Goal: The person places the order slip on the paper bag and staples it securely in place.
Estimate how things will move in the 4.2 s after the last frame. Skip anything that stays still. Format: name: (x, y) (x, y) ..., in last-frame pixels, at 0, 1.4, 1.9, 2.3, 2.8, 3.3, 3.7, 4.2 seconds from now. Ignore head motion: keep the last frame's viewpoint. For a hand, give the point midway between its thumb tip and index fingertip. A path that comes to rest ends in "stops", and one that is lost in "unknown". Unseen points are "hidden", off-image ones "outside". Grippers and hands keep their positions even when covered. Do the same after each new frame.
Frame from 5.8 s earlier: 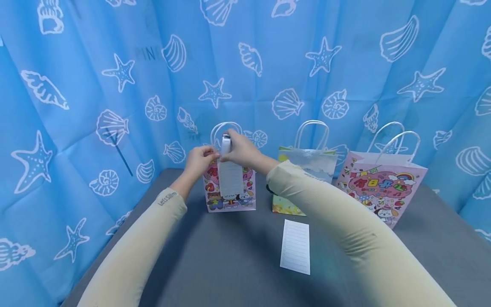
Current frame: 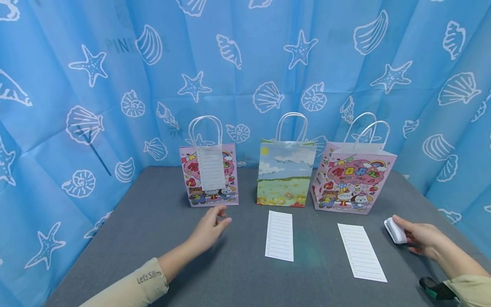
left hand: (234, 214) (243, 218) (249, 224) (254, 224) (262, 221) (268, 219) (271, 219) (276, 220)

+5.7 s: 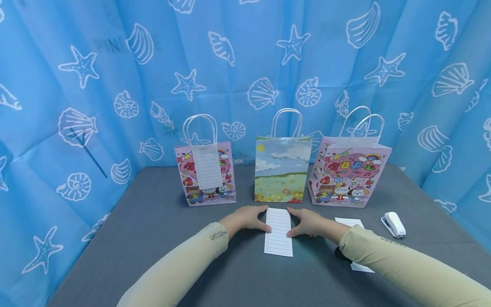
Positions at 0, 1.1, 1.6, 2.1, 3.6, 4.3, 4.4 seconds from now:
white lined order slip: (278, 232) (279, 229) (282, 223) (283, 207) (284, 176) (284, 167) (283, 166)
left hand: (275, 218) (273, 216) (274, 209) (278, 197) (277, 161) (275, 138) (276, 136)
right hand: (292, 223) (295, 212) (296, 200) (300, 187) (304, 158) (302, 148) (302, 147)

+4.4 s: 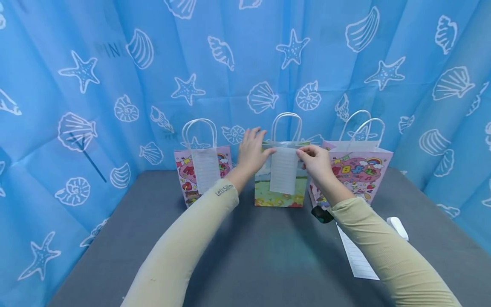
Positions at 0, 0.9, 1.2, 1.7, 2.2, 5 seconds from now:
left hand: (276, 139) (279, 152) (280, 152) (279, 151) stops

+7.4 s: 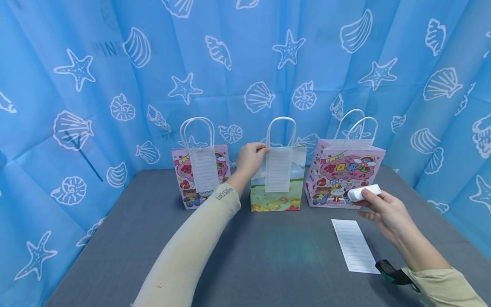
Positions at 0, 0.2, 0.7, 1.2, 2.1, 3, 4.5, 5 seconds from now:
white stapler: (364, 194) (361, 193) (351, 191) (337, 179) (306, 156) (290, 150) (275, 145) (276, 147)
right hand: (364, 191) (363, 187) (348, 186) (336, 178) (304, 157) (289, 151) (276, 149) (277, 150)

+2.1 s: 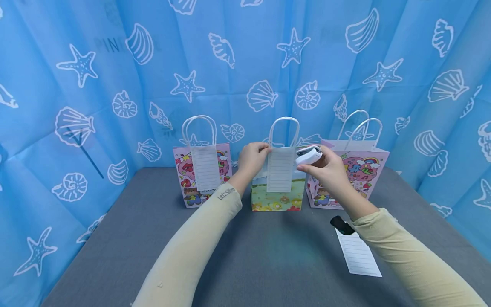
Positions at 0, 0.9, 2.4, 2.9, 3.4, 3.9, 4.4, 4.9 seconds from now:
white stapler: (308, 156) (293, 151) (278, 145) (278, 147) stops
right hand: (306, 158) (292, 151) (279, 149) stops

